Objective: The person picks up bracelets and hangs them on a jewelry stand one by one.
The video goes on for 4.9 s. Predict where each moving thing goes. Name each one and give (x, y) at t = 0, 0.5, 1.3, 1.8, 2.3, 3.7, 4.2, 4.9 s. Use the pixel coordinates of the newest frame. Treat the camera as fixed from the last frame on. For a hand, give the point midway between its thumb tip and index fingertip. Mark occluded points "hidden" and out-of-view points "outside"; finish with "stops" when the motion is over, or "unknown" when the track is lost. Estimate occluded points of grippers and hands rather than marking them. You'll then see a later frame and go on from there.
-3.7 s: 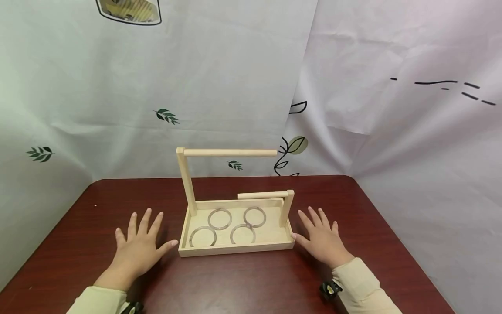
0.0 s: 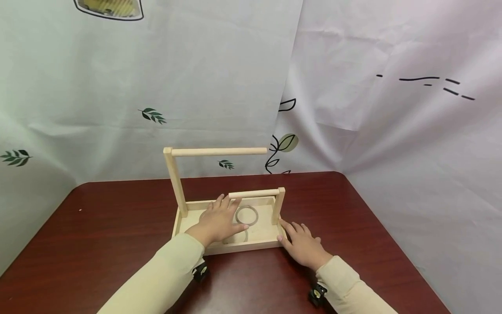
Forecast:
left hand: (241, 213) (242, 215) (248, 218) (250, 219) (251, 221) (251, 226) (252, 226) (246, 222)

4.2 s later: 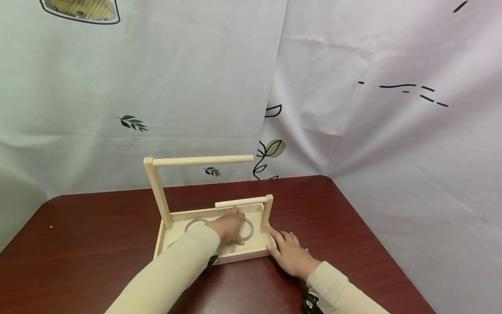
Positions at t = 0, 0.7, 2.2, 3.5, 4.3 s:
pale translucent bangle bracelet: (242, 229) (237, 227) (213, 218) (196, 210) (208, 207)
left hand: (240, 234) (234, 230) (209, 223) (195, 214) (205, 208)

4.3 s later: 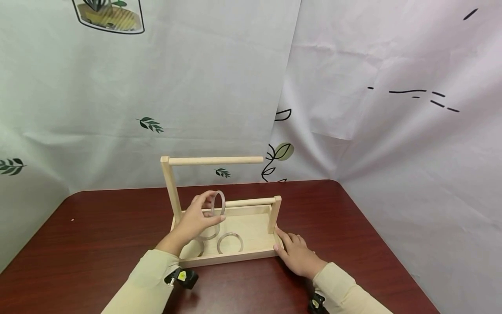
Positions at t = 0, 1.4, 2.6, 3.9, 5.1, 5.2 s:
pale translucent bangle bracelet: (218, 205) (235, 203) (252, 202) (267, 204) stops
left hand: (216, 207) (231, 205) (249, 205) (265, 209) stops

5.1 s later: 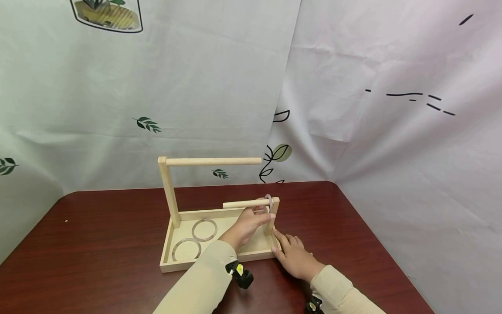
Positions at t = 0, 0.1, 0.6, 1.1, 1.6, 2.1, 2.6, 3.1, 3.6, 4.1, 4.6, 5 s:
left hand: (267, 210) (267, 210) (268, 210) (268, 211) (265, 209) (256, 208) (247, 210) (238, 213) (234, 227) (226, 232) (222, 239) (223, 243)

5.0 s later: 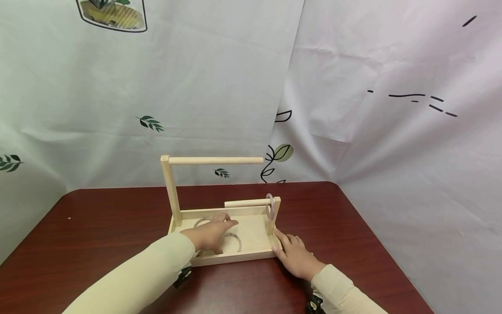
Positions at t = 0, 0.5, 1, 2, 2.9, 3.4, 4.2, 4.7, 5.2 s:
pale translucent bangle bracelet: (228, 244) (228, 244) (228, 244) (227, 244) (225, 233) (220, 224) (208, 213) (205, 211) (206, 209)
left hand: (224, 241) (223, 242) (223, 245) (221, 248) (218, 235) (213, 227) (204, 218) (202, 214) (203, 213)

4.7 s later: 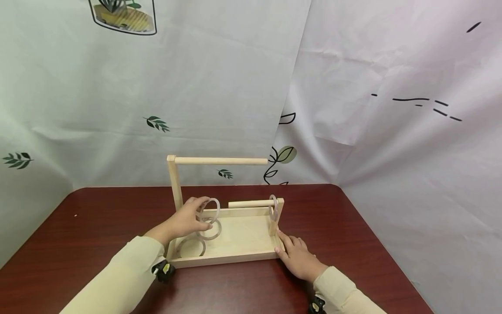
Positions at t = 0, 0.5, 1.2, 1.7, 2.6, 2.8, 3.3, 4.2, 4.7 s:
pale translucent bangle bracelet: (209, 210) (210, 209) (216, 207) (222, 206) (233, 204) (235, 204) (239, 203) (248, 204) (252, 205)
left hand: (206, 214) (207, 213) (212, 210) (218, 209) (229, 207) (231, 206) (236, 206) (246, 208) (250, 210)

